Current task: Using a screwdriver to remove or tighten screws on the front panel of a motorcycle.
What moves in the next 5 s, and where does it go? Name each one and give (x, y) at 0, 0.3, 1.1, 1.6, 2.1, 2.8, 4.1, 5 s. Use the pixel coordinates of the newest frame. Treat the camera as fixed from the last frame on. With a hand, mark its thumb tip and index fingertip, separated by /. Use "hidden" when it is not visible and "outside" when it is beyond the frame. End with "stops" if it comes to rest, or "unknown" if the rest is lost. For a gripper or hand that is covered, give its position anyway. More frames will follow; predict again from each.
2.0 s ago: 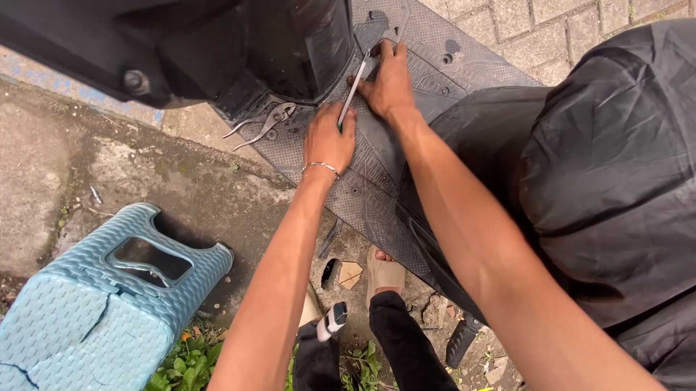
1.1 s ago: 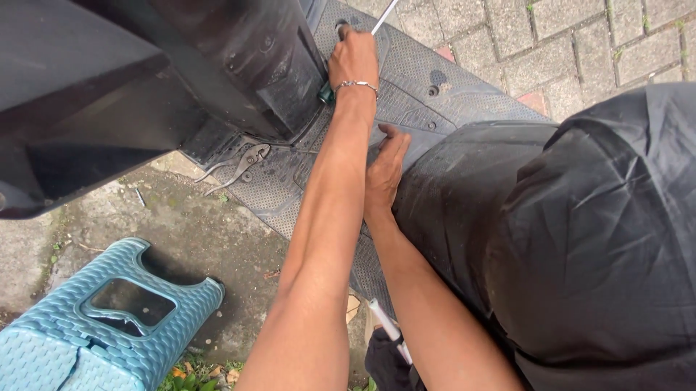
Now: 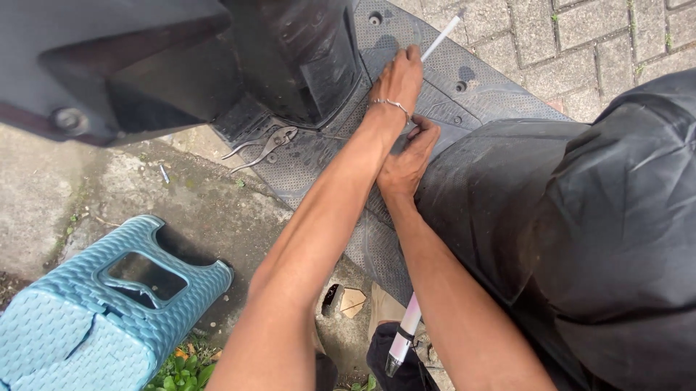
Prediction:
green-handled screwdriver: (408, 74) (392, 99) outside hidden hidden hidden hidden hidden
small grey plastic plate: (400, 143) (388, 181) outside hidden hidden hidden hidden hidden
small black reservoir cap: hidden (404, 199) outside hidden hidden hidden hidden hidden
left hand: (408, 66)/(413, 61) (377, 115)/(400, 105) outside unknown
right hand: (386, 131)/(412, 122) (376, 183)/(401, 179) outside unknown

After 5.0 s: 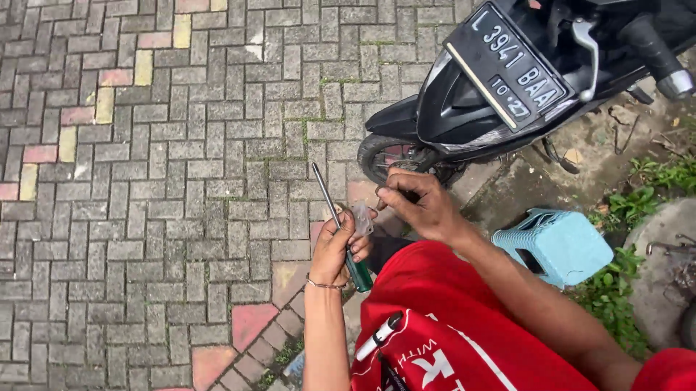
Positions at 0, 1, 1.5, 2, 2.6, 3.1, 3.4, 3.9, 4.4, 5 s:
green-handled screwdriver: (340, 228) outside outside outside outside outside outside outside outside outside
small grey plastic plate: (362, 218) outside outside outside outside outside outside outside outside outside
small black reservoir cap: (409, 195) outside outside outside hidden hidden hidden hidden hidden hidden
left hand: (352, 208)/(366, 220) outside outside outside outside outside outside outside outside outside
right hand: (379, 190)/(383, 206) outside outside outside outside outside outside outside outside outside

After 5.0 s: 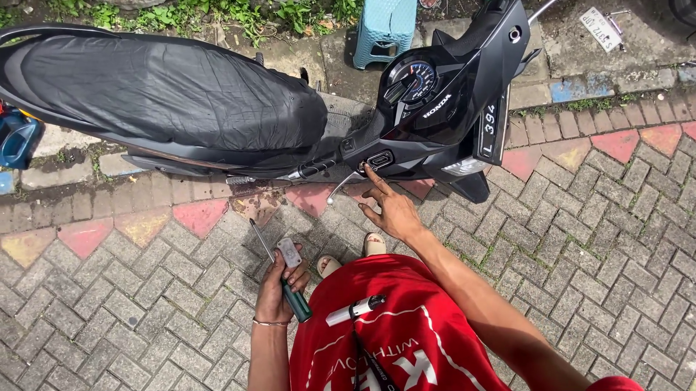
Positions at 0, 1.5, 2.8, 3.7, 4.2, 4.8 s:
green-handled screwdriver: (277, 270) (278, 264) (282, 271) (232, 217) (195, 194) (193, 200)
small grey plastic plate: (289, 252) (283, 250) (286, 254) (244, 206) (210, 184) (209, 192)
left hand: (280, 254)/(301, 247) (271, 248)/(294, 246) (275, 256)/(295, 250) (235, 201)/(254, 205) (200, 180)/(222, 186) (200, 188)/(221, 194)
right hand: (362, 209)/(369, 202) (379, 182)/(373, 179) (389, 182)/(390, 177) (341, 188)/(363, 193) (329, 187)/(345, 200) (343, 180)/(357, 157)

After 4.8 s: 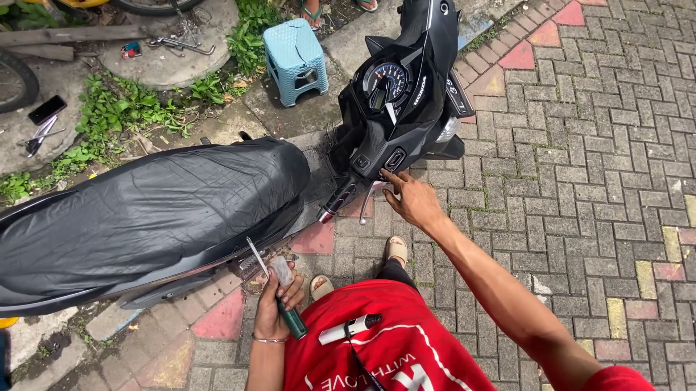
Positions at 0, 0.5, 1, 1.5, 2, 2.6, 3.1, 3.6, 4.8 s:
green-handled screwdriver: (273, 287) (275, 285) (286, 258) (319, 234) (322, 240) (324, 239) (320, 242) stops
small grey plastic plate: (282, 270) (282, 269) (297, 247) (331, 218) (332, 224) (335, 224) (331, 227) (333, 228) (331, 232)
small black reservoir cap: hidden hidden hidden (413, 189) (420, 171) (422, 169) (423, 169) hidden hidden
left hand: (274, 271)/(292, 266) (271, 268)/(293, 260) (287, 244)/(308, 239) (323, 216)/(342, 216) (325, 221)/(343, 220) (327, 222)/(345, 221) (321, 225)/(342, 223) (323, 226)/(344, 223) (320, 230)/(340, 228)
right hand: (384, 192)/(383, 166) (387, 191)/(389, 163) (386, 191)/(386, 163) (397, 181)/(396, 176) (401, 163)/(404, 165) (403, 163)/(404, 162) (400, 163)/(403, 162) (397, 167)/(401, 162) (395, 167)/(398, 166)

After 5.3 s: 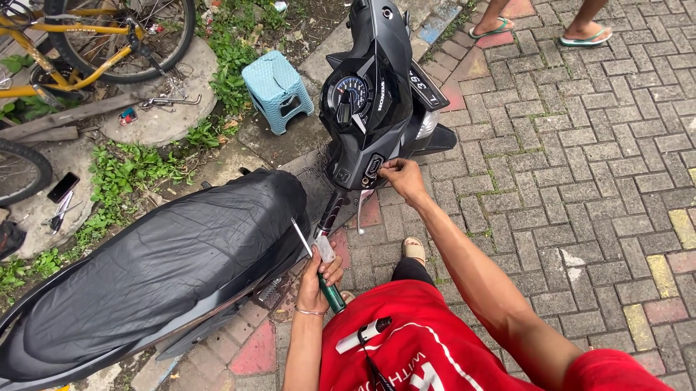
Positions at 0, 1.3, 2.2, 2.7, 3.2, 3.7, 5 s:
green-handled screwdriver: (315, 265) (325, 251) (346, 240) (354, 232) (364, 222) (366, 183) (397, 150)
small grey plastic plate: (325, 249) (336, 237) (356, 227) (388, 219) (383, 223) (392, 175) (434, 135)
small black reservoir cap: hidden hidden (404, 252) (417, 229) (427, 208) (441, 179) (490, 102)
left hand: (315, 250)/(335, 243) (325, 234)/(348, 232) (346, 223)/(369, 222) unknown
right hand: (379, 172)/(381, 168) (377, 223)/(368, 220) (387, 239)/(385, 224) (381, 237)/(388, 203) (377, 237)/(382, 203) (396, 200)/(407, 142) (456, 134)/(448, 95)

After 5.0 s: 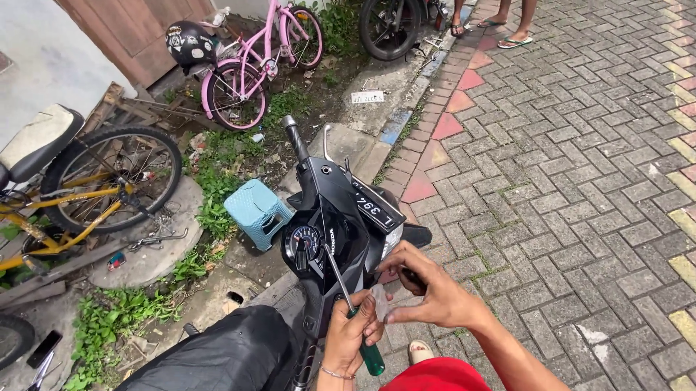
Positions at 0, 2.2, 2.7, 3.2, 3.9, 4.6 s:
green-handled screwdriver: (351, 308) hidden hidden (318, 370) (316, 351) (312, 327)
small grey plastic plate: (377, 301) hidden hidden (339, 352) (338, 340) (337, 325)
small black reservoir cap: (412, 279) hidden outside (436, 382) (407, 364) (374, 344)
right hand: (386, 318)/(375, 273) (407, 374)/(403, 363) outside/(386, 385) (396, 382)/(405, 387) (421, 353)/(419, 357) (327, 356)/(332, 299)

